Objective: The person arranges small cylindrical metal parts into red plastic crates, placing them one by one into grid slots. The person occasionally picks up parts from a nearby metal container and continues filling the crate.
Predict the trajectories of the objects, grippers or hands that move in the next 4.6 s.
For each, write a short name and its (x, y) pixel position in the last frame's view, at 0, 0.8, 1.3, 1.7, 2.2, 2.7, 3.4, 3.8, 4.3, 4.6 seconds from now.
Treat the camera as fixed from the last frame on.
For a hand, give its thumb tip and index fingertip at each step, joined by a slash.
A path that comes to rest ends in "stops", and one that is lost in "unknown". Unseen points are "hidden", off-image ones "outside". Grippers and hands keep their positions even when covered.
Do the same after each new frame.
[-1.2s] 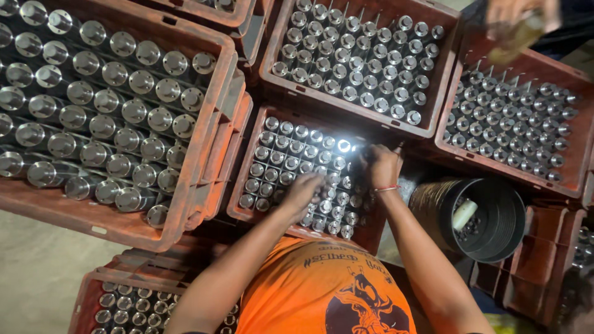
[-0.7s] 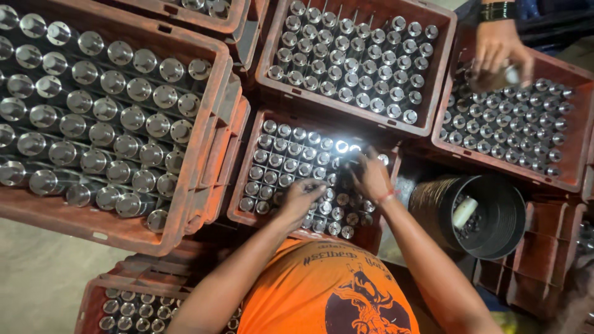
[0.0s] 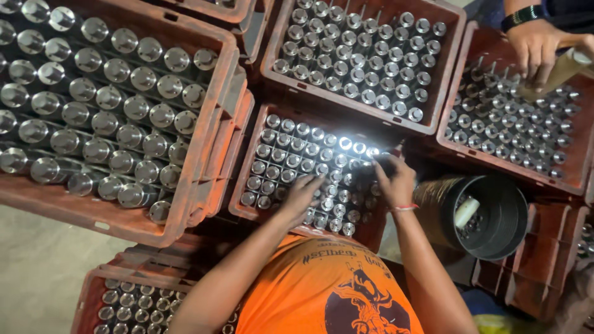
small cylindrical metal part: (379, 169) (378, 187) stops
small cylindrical metal part: hidden hidden hidden hidden (320, 193) (347, 191) (369, 177) hidden hidden hidden
small cylindrical metal part: hidden hidden hidden hidden hidden hidden (321, 193) (334, 202) (353, 183) hidden
left hand: (321, 180)/(324, 183) (309, 197)/(314, 198) (311, 212)/(319, 209) (316, 208)/(318, 208) (327, 191)/(327, 192) (344, 194)/(341, 183) (323, 193)/(321, 187) (338, 203)/(336, 196) (327, 198)/(326, 201) (328, 198)/(326, 203)
right hand: (374, 163)/(375, 157) (329, 162)/(333, 164) (378, 151)/(386, 147) (376, 149)/(373, 144) (364, 166)/(369, 159) (351, 190)/(347, 192) (370, 180)/(365, 163) (337, 214)/(337, 199) (349, 184)/(348, 174) (346, 185)/(353, 180)

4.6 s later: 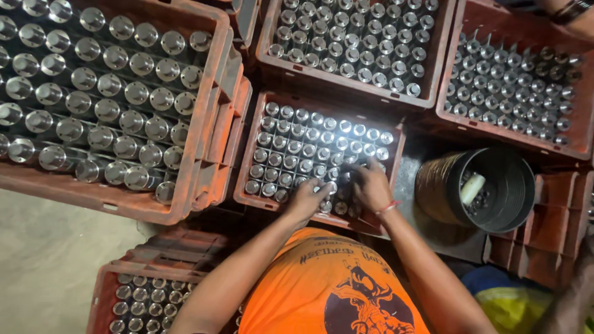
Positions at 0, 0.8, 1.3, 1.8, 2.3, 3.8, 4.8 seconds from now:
small cylindrical metal part: (330, 187) (351, 189) hidden hidden hidden hidden hidden
small cylindrical metal part: hidden (326, 201) (335, 214) (349, 200) hidden hidden hidden
small cylindrical metal part: hidden hidden hidden (315, 200) (338, 216) (369, 203) (373, 201)
left hand: (332, 187)/(330, 192) (325, 202)/(330, 203) (336, 213)/(332, 208) (323, 200)/(322, 205) (335, 225)/(334, 219) (332, 236)/(339, 233) (337, 225)/(336, 217)
right hand: (349, 172)/(355, 167) (352, 193)/(348, 181) (337, 224)/(336, 210) (342, 200)/(344, 193) (339, 222)/(341, 223) (363, 201)/(367, 198) (339, 236)/(342, 225)

